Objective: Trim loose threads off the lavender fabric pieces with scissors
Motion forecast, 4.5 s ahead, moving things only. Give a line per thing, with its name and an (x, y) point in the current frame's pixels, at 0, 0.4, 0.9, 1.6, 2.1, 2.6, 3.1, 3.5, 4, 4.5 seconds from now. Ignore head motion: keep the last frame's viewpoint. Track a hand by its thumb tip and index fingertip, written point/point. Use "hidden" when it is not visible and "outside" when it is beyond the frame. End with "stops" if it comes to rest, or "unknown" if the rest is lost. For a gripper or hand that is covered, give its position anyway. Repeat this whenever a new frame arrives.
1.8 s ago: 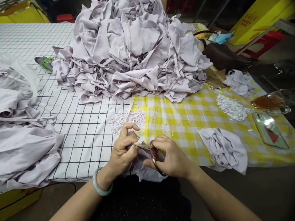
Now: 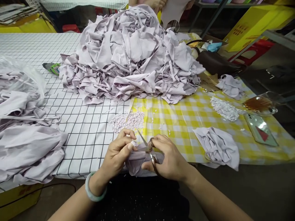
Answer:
metal scissors: (149, 149) (147, 150) (147, 147) (149, 122) (156, 153) (260, 91) (276, 129) (288, 124) (268, 124) (204, 133)
lavender fabric piece: (140, 162) (139, 164) (139, 161) (140, 156) (141, 154) hidden hidden hidden hidden hidden
lavender fabric piece: (218, 147) (218, 147) (218, 147) (218, 147) (218, 147) (218, 147) (234, 140) (236, 142) (224, 141) (186, 137)
left hand: (132, 144)/(137, 151) (138, 148)/(141, 155) (140, 145)/(144, 152) (131, 135)/(131, 145) (142, 145)/(144, 143) unknown
right hand: (141, 163)/(151, 154) (140, 167)/(156, 159) (140, 160)/(157, 158) (146, 130)/(156, 129) (147, 165)/(149, 141) (234, 95)/(240, 100) (242, 132)/(245, 133) (246, 129)/(239, 122) (234, 128)/(234, 124) (185, 135)/(193, 137)

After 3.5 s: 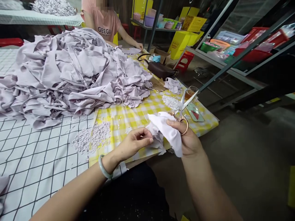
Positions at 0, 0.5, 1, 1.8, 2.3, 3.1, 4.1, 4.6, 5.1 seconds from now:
metal scissors: (181, 111) (178, 113) (150, 129) (126, 138) (104, 151) (100, 153) (120, 133) (125, 127) (191, 112)
lavender fabric piece: (165, 130) (160, 132) (139, 137) (128, 168) (93, 185) (92, 179) (94, 173) (106, 159) (147, 133)
left hand: (155, 139)/(151, 138) (143, 135)/(146, 139) (130, 137)/(130, 140) (109, 173)/(115, 194) (79, 151)/(87, 161) (82, 151)/(91, 159) (85, 146)/(90, 157) (89, 161)/(84, 167) (135, 169)/(137, 172)
right hand: (165, 120)/(164, 116) (163, 121)/(166, 117) (137, 136)/(145, 135) (114, 159)/(120, 150) (93, 166)/(108, 158) (91, 166)/(109, 160) (107, 150)/(115, 143) (103, 143)/(118, 135) (154, 116)/(169, 111)

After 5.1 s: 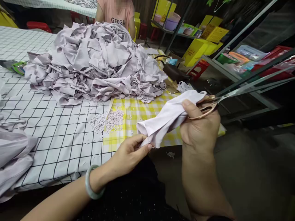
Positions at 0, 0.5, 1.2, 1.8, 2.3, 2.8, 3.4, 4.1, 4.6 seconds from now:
metal scissors: (217, 100) (125, 139) (119, 130) (120, 129) (120, 128) (124, 127) (126, 144) (167, 49) (53, 122)
lavender fabric piece: (170, 117) (121, 173) (105, 146) (107, 143) (108, 142) (109, 143) (107, 145) (152, 48) hidden
bunch of lavender fabric pieces: (14, 158) (14, 158) (14, 158) (14, 158) (14, 158) (14, 158) (14, 158) (14, 158) outside
left hand: (154, 144)/(153, 149) (102, 137)/(107, 159) (106, 123)/(112, 129) (109, 124)/(113, 127) (111, 124)/(115, 127) (112, 123)/(117, 127) (99, 148)/(100, 129) (145, 68)/(143, 70) (35, 152)/outside
right hand: (180, 101)/(193, 100) (114, 148)/(118, 143) (108, 141)/(121, 138) (113, 140)/(127, 136) (113, 137)/(127, 135) (118, 132)/(133, 134) (119, 146)/(122, 145) (158, 49)/(164, 49) (46, 137)/(56, 125)

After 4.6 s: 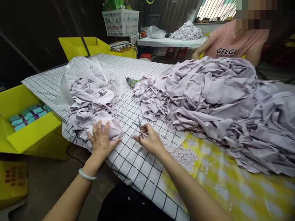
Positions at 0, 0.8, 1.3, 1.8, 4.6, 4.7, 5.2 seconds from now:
metal scissors: (141, 128) (131, 117) (176, 131) (228, 209) (224, 203) stops
bunch of lavender fabric pieces: (102, 128) (115, 121) (118, 122) (121, 122) hidden hidden hidden
left hand: (120, 138)/(111, 123) (111, 123)/(109, 105) (110, 115)/(114, 106) (140, 138)/(144, 131) unknown
right hand: (134, 136)/(141, 130) (123, 118)/(130, 113) (172, 132)/(174, 129) (231, 218)/(234, 220) unknown

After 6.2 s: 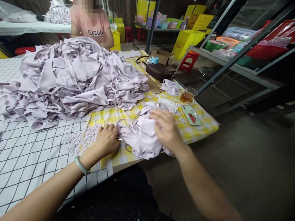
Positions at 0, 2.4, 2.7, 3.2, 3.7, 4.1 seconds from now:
bunch of lavender fabric pieces: (147, 134) (157, 132) stops
right hand: (154, 126)/(144, 119) (132, 131)/(134, 135) (137, 126)/(134, 125) (124, 135)/(124, 133) (64, 173)/(62, 174) (57, 172)/(60, 174)

